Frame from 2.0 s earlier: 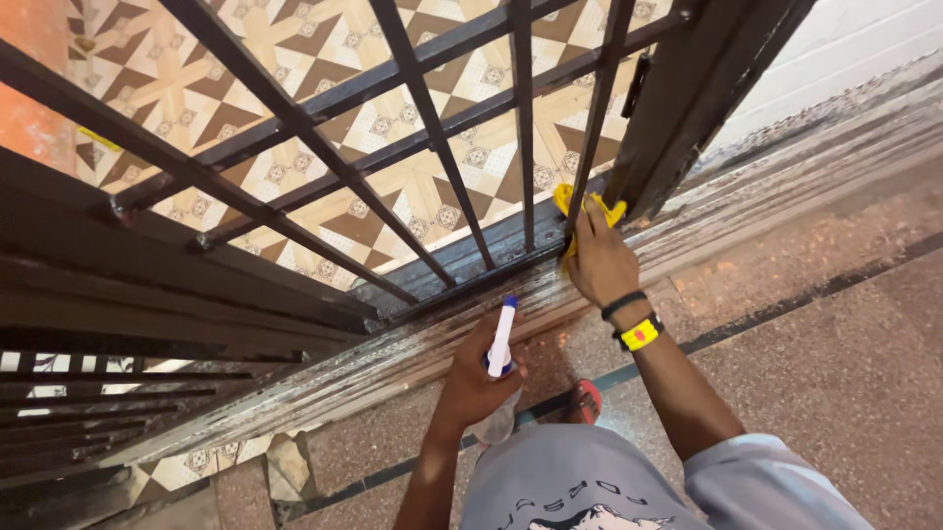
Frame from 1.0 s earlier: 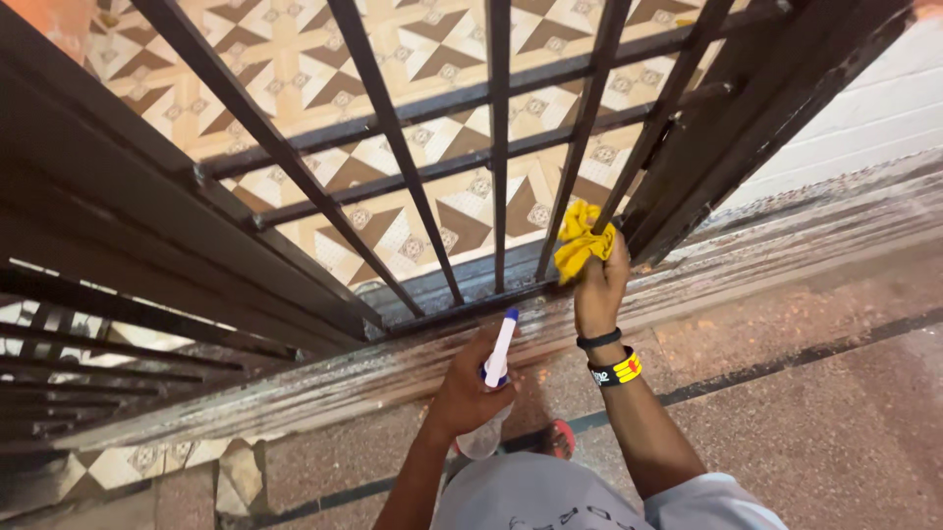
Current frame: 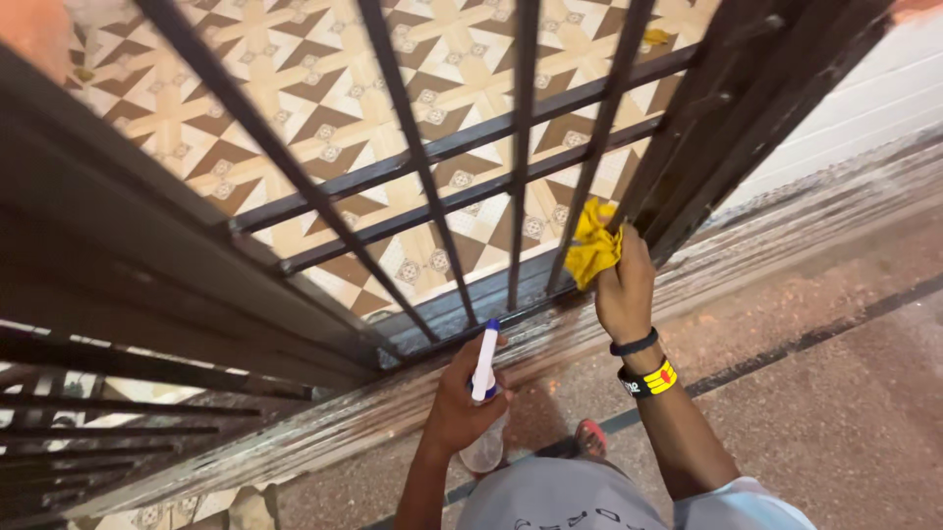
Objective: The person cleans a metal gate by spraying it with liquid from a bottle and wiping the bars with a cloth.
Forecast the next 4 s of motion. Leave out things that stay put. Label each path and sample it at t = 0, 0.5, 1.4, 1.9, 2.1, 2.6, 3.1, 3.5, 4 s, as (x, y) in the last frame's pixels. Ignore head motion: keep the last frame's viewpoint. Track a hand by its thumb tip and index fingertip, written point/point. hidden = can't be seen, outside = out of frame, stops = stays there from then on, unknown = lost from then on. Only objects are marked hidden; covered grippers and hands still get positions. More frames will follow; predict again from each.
clear spray bottle with white and blue nozzle: (483, 397) (506, 393) (501, 397) (492, 404) (495, 404) (497, 406) (492, 406) (490, 412) (488, 420)
yellow cloth: (592, 244) (587, 245) (613, 184) (611, 278) (569, 298) (567, 224) (549, 274) (567, 221) (509, 299)
left hand: (508, 393)/(502, 335) (531, 391)/(518, 334) (526, 393)/(514, 334) (519, 399)/(505, 343) (522, 397)/(506, 343) (522, 402)/(507, 344) (519, 401)/(505, 347) (518, 401)/(494, 349) (515, 411)/(488, 355)
right hand: (611, 260)/(605, 219) (589, 265)/(593, 218) (625, 184)/(618, 147) (612, 296)/(607, 270) (577, 302)/(573, 287) (563, 232)/(562, 200) (547, 279)/(544, 256) (561, 237)/(560, 197) (513, 316)/(511, 287)

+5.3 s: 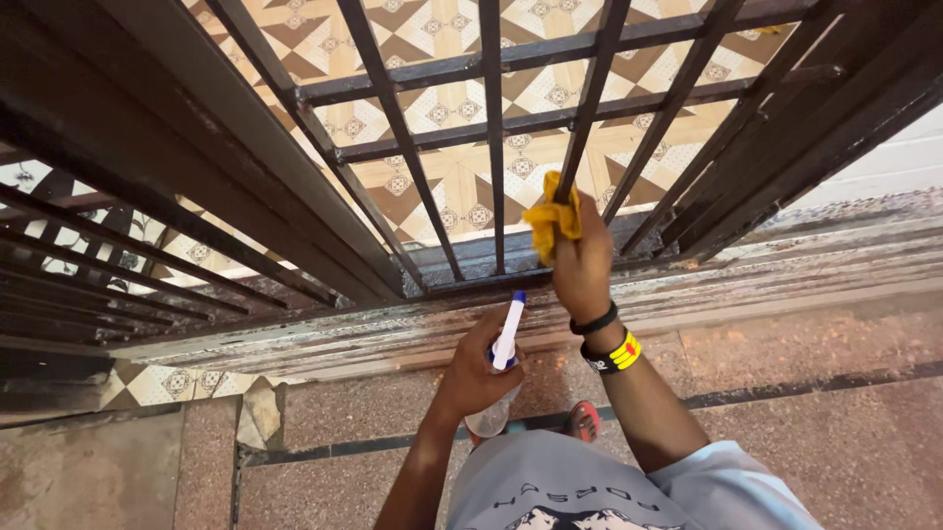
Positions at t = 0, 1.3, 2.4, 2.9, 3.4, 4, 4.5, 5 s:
clear spray bottle with white and blue nozzle: (498, 367) (484, 373) stops
yellow cloth: (553, 216) (530, 290) (531, 227) (531, 196) (534, 209) (590, 191) (616, 101) (690, 134)
left hand: (523, 369)/(523, 310) (512, 372)/(506, 312) (503, 372)/(493, 314) (503, 369)/(492, 308) (502, 370)/(496, 310) (510, 367)/(503, 309) stops
right hand: (560, 227)/(548, 194) (549, 300)/(549, 277) (524, 236)/(520, 205) (530, 216)/(528, 165) (525, 218)/(546, 179) (540, 229)/(545, 178) (522, 165)/(569, 87) (578, 177)/(644, 117)

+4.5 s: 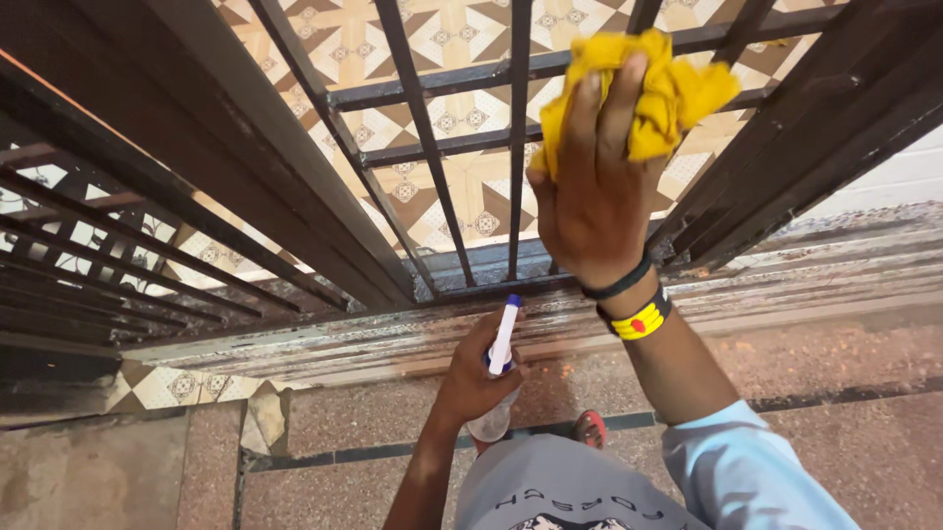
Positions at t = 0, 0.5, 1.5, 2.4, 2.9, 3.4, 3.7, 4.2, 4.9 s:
yellow cloth: (637, 100) (710, 134) (831, 78) (906, 68) (878, 81) (903, 38) (909, 37) (903, 8) (880, 63)
right hand: (540, 163)/(591, 86) (596, 176)/(665, 117) (696, 125)/(783, 64) (810, 98)/(860, 56) (804, 113)/(837, 67) (818, 98)/(866, 48) (833, 99)/(898, 33) (864, 58)/(891, 16) (800, 114)/(852, 58)

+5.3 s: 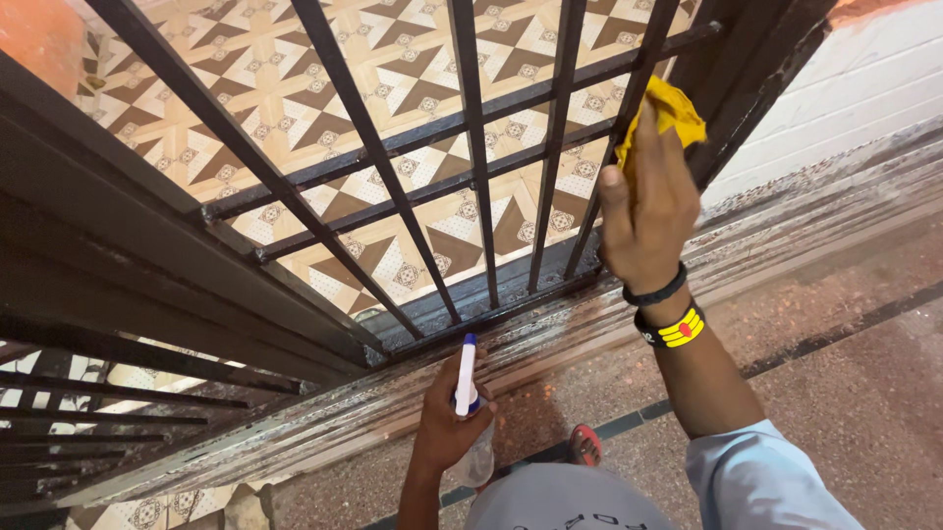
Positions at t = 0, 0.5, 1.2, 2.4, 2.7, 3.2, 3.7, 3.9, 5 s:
clear spray bottle with white and blue nozzle: (467, 412) (470, 408) (468, 408) (476, 403) (480, 403) (484, 408) stops
yellow cloth: (663, 118) (657, 137) (603, 139) (582, 128) (588, 148) (581, 154) (582, 195) (589, 174) (584, 184)
left hand: (494, 408)/(480, 352) (496, 406)/(482, 348) (491, 407)/(481, 349) (502, 399)/(489, 341) (505, 405)/(499, 341) (513, 406)/(505, 343) (510, 407)/(502, 346) stops
right hand: (615, 164)/(646, 104) (597, 186)/(633, 133) (598, 173)/(623, 120) (551, 157)/(561, 113) (561, 167)/(564, 129) (560, 170)/(562, 125) (584, 194)/(573, 194) (600, 191)/(588, 164) (598, 191)/(588, 173)

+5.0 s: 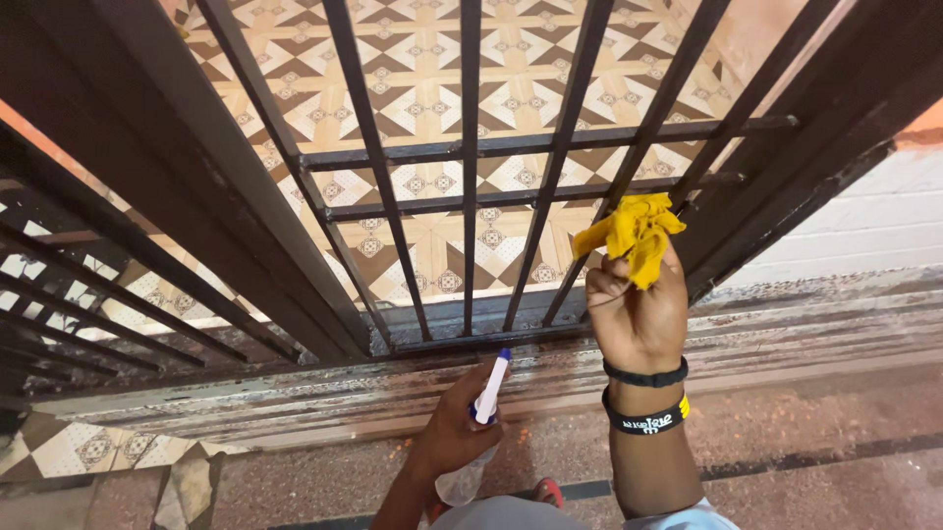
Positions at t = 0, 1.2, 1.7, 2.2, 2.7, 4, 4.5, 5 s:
yellow cloth: (635, 233) (615, 227) (605, 233) (594, 238) (600, 237) (601, 228) (564, 284) (567, 296)
left hand: (499, 427)/(505, 366) (501, 431)/(506, 371) (501, 431)/(498, 368) (500, 433)/(500, 372) (503, 428)/(495, 366) (497, 430)/(486, 362) stops
right hand: (647, 243)/(642, 223) (603, 228)/(607, 237) (620, 231)/(614, 204) (636, 217)/(589, 220) (644, 203)/(600, 211) (633, 202)/(606, 207) (584, 268)/(566, 265) (587, 285)/(570, 272)

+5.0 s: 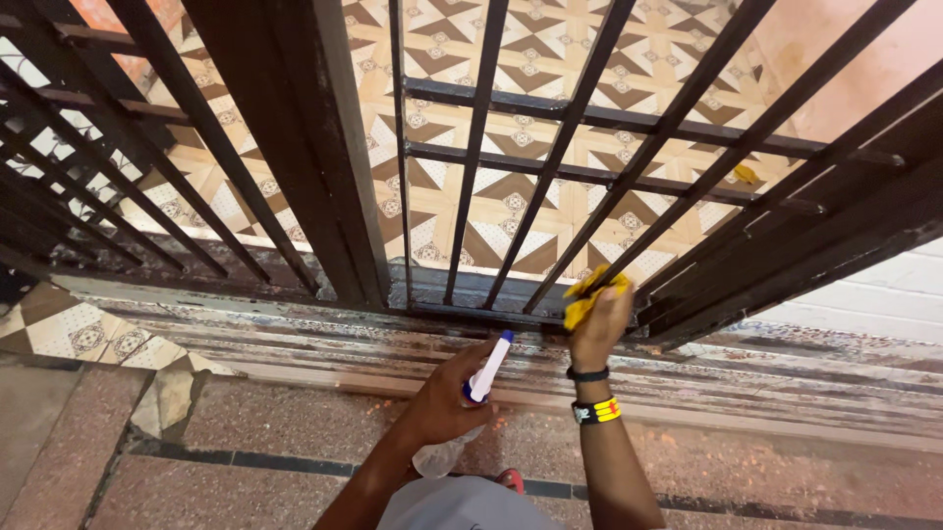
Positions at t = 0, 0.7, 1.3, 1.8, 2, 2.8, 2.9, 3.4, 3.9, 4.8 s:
yellow cloth: (592, 296) (650, 228) (604, 274) (576, 309) (612, 275) (655, 230) (653, 232) (579, 293) (626, 247) (570, 302)
left hand: (491, 407)/(496, 335) (493, 413)/(499, 348) stops
right hand: (616, 289)/(600, 273) (699, 197)/(659, 202) (622, 270)/(606, 266) (598, 305)/(581, 286) (641, 273)/(624, 243) (649, 198)/(644, 227) (642, 206)/(640, 231) (567, 278)/(570, 282) (631, 245)/(623, 225) (553, 287)/(561, 299)

